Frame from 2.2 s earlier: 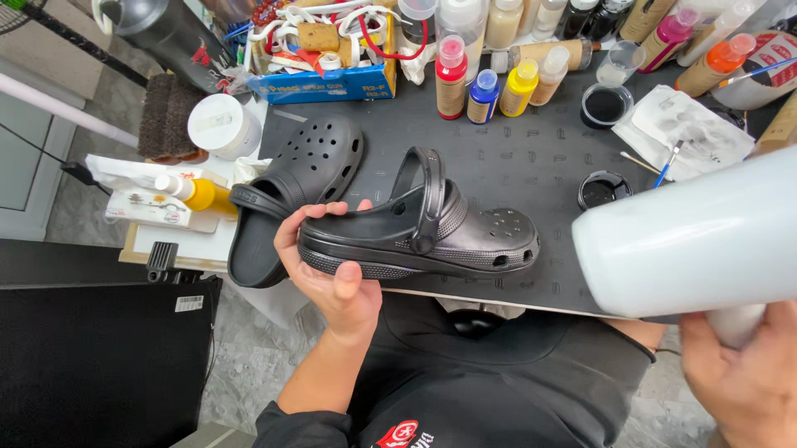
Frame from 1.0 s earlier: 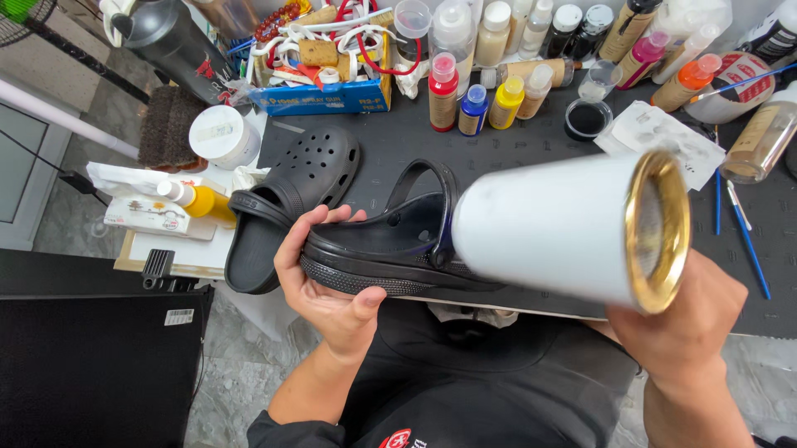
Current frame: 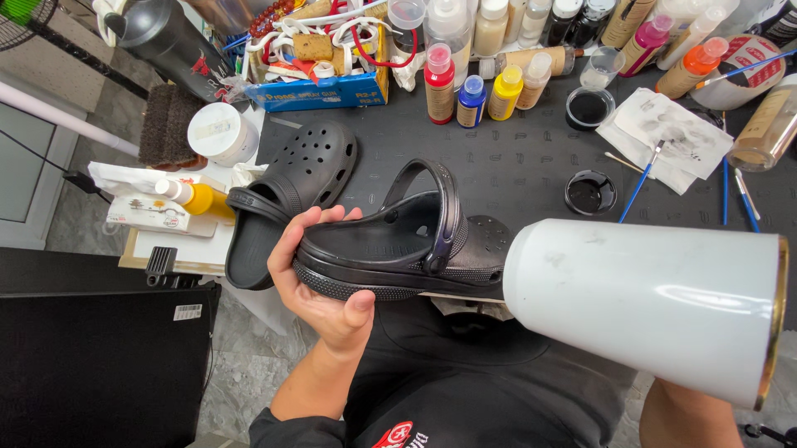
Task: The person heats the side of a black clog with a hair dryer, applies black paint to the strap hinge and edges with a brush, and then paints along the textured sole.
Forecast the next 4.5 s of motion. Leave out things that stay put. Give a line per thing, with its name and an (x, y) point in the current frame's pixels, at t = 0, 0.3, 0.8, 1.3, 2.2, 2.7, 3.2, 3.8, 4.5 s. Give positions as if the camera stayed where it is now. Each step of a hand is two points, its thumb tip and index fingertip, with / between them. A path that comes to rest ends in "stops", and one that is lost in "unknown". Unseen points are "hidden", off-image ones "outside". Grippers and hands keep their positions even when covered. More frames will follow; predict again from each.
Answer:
black clog: (405, 249) (406, 252) (409, 253) (410, 251) (398, 250) (389, 244) (389, 243) (399, 250) (428, 261)
white hair dryer with gold rim: (648, 305) (639, 315) (606, 309) (662, 280) (603, 302) (585, 276) (597, 282) (575, 283) (591, 385)
left hand: (372, 298)/(297, 225) (379, 304)/(304, 229) (390, 313)/(311, 237) (397, 317)/(316, 236) (358, 290)/(292, 228) (345, 273)/(287, 218) (349, 276)/(288, 222) (389, 310)/(301, 237) (445, 330)/(334, 259)
right hand: (640, 277)/(695, 242) (640, 275)/(695, 246) (633, 274)/(684, 251) (630, 269)/(674, 247) (590, 267)/(621, 244) (573, 286)/(586, 259) (576, 290)/(597, 257) (571, 289)/(600, 259) (602, 366)/(641, 319)

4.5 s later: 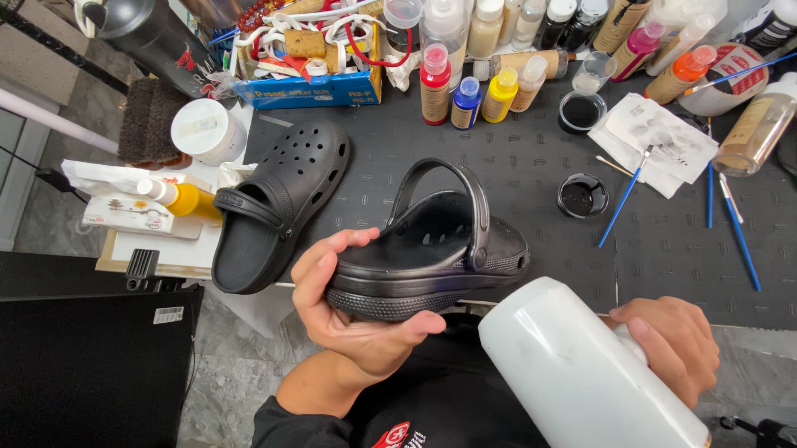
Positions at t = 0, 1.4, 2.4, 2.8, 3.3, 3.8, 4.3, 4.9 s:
black clog: (426, 259) (438, 257) (433, 274) (420, 265) (419, 259) (418, 245) (422, 231) (424, 206)
white hair dryer with gold rim: (585, 380) (645, 307) (610, 259) (658, 186) (600, 224) (596, 244) (598, 254) (596, 296)
left hand: (443, 329)/(330, 258) (498, 343)/(479, 372) (479, 360)/(427, 368) (440, 340)/(375, 286) (441, 330)/(384, 259) (435, 309)/(380, 224) (440, 281)/(388, 195) (452, 242)/(381, 147)
right hand: (596, 361)/(635, 314) (685, 301)/(706, 300) (666, 263)/(705, 259) (674, 247)/(697, 215) (672, 269)/(684, 201) (662, 252)/(697, 203) (662, 244)/(705, 232) (615, 275)/(634, 259)

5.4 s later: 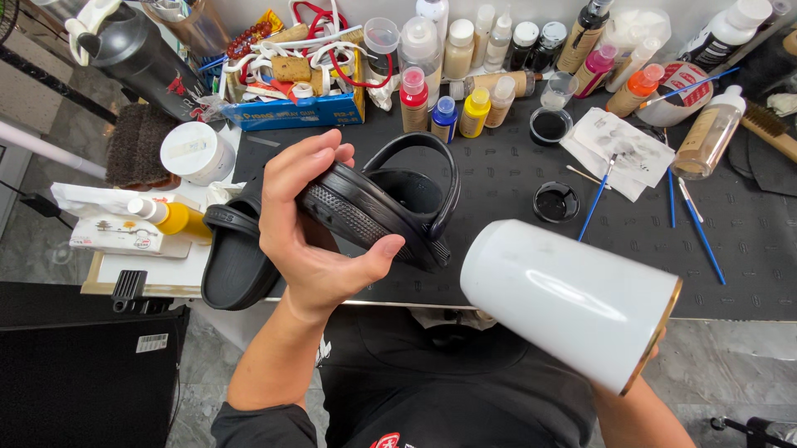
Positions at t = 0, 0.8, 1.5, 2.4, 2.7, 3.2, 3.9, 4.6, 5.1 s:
black clog: (386, 212) (390, 213) (404, 252) (415, 246) (418, 243) (398, 238) (379, 252) (384, 248) (389, 251)
white hair dryer with gold rim: (570, 299) (575, 284) (615, 314) (594, 322) (609, 308) (589, 300) (556, 308) (575, 299) (581, 307)
left hand: (402, 232)/(329, 159) (423, 241)/(340, 149) (417, 325)/(274, 197) (439, 294)/(359, 217) (453, 301)/(377, 222) (426, 296)/(322, 215) (402, 311)/(293, 256) (425, 313)/(302, 258) (435, 315)/(309, 262)
right hand: (570, 276)/(589, 261) (562, 275)/(588, 255) (561, 299)/(598, 277) (582, 312)/(609, 293) (606, 298)/(630, 281) (600, 290)/(623, 266) (546, 293)/(556, 268) (538, 306)/(553, 282) (537, 306)/(555, 279)

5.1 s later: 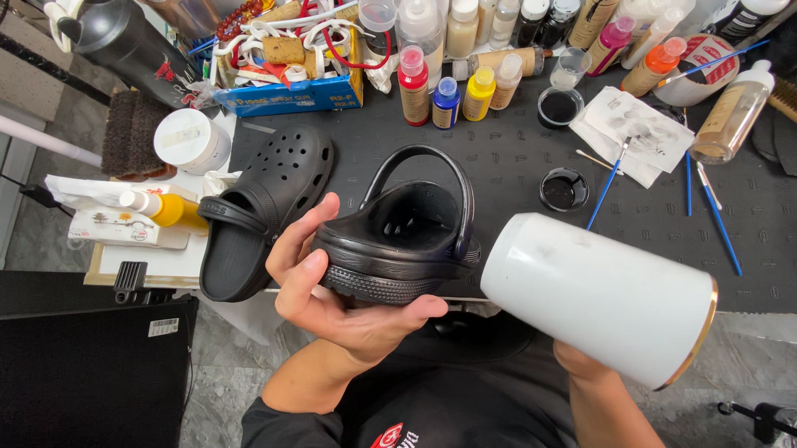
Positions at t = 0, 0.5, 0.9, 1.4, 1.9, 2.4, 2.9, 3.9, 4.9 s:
black clog: (398, 240) (399, 241) (394, 245) (391, 240) (387, 242) (434, 299) (437, 325) (414, 302) (408, 299)
white hair dryer with gold rim: (600, 296) (590, 317) (577, 312) (573, 306) (580, 295) (656, 308) (620, 307) (555, 282) (606, 322)
left hand: (447, 308)/(313, 253) (443, 305)/(314, 253) (436, 310)/(308, 255) (429, 303)/(308, 246) (407, 297)/(287, 236) (435, 225)/(414, 177) (455, 233)/(449, 209) (402, 192)/(445, 184) (354, 205)/(411, 180)
right hand: (552, 294)/(574, 267) (549, 297)/(572, 269) (554, 301)/(583, 273) (554, 297)/(582, 265) (555, 298)/(580, 267) (607, 288)/(623, 252) (642, 305)/(649, 267) (585, 287)/(612, 249) (591, 326)/(619, 287)

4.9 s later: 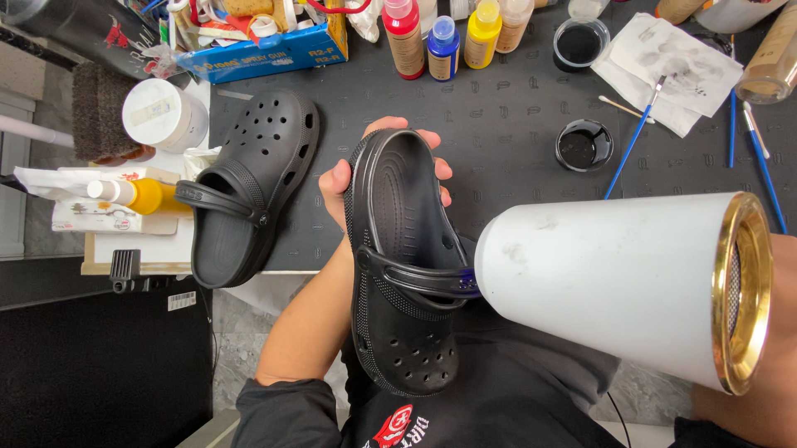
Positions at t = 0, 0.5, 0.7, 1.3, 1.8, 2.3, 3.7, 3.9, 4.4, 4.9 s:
black clog: (403, 264) (412, 265) (413, 262) (420, 266) (420, 271) (422, 275) (370, 290) (372, 290) (378, 290) (382, 288)
white hair dryer with gold rim: (625, 280) (638, 305) (626, 308) (636, 283) (637, 247) (611, 241) (609, 280) (603, 275) (584, 269) (587, 253)
left hand: (335, 163)/(400, 127) (358, 178)/(415, 125) (381, 196)/(419, 129) (416, 169)/(413, 128) (409, 164)/(416, 135) (407, 159)/(419, 136) (382, 175)/(406, 144) (385, 171)/(406, 138) (398, 153)/(426, 143) (394, 159)/(417, 137)
right hand: (608, 284)/(645, 241) (604, 295)/(639, 249) (606, 295)/(640, 249) (625, 289)/(658, 236) (638, 298)/(677, 237) (625, 259)/(662, 219) (577, 285)/(597, 255) (581, 283)/(599, 253) (584, 280)/(604, 245) (579, 272)/(607, 238)

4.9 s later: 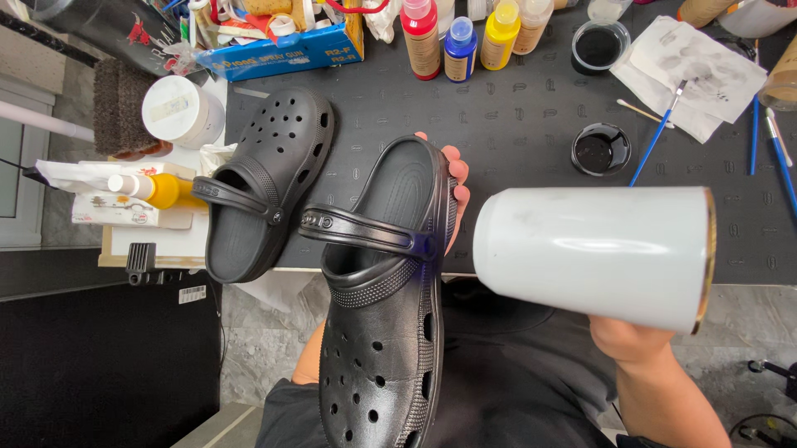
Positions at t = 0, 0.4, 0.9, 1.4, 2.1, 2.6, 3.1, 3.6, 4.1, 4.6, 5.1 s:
black clog: (386, 286) (393, 286) (403, 287) (424, 291) (436, 279) (435, 263) (410, 256) (406, 263) (399, 274) (404, 277) (398, 269)
white hair dryer with gold rim: (595, 253) (592, 247) (625, 233) (628, 243) (644, 258) (676, 257) (638, 299) (637, 310) (646, 297) (648, 289) (653, 263)
left hand: (398, 157)/(421, 134) (399, 159)/(420, 137) (392, 152)/(448, 148) (402, 161)/(438, 143) (374, 168)/(407, 132) (354, 176)/(383, 135) (385, 180)/(379, 141) (414, 184)/(388, 144) (426, 180)/(385, 145) (434, 168)/(393, 137) (441, 153)/(391, 127)
right hand: (586, 272)/(616, 237) (584, 268)/(613, 236) (588, 263)/(627, 234) (602, 264)/(635, 235) (615, 273)/(641, 246) (643, 274)/(661, 248) (659, 279)/(674, 252) (649, 278)/(657, 250) (667, 278)/(678, 247) (686, 267)/(700, 243) (671, 253)/(695, 229)

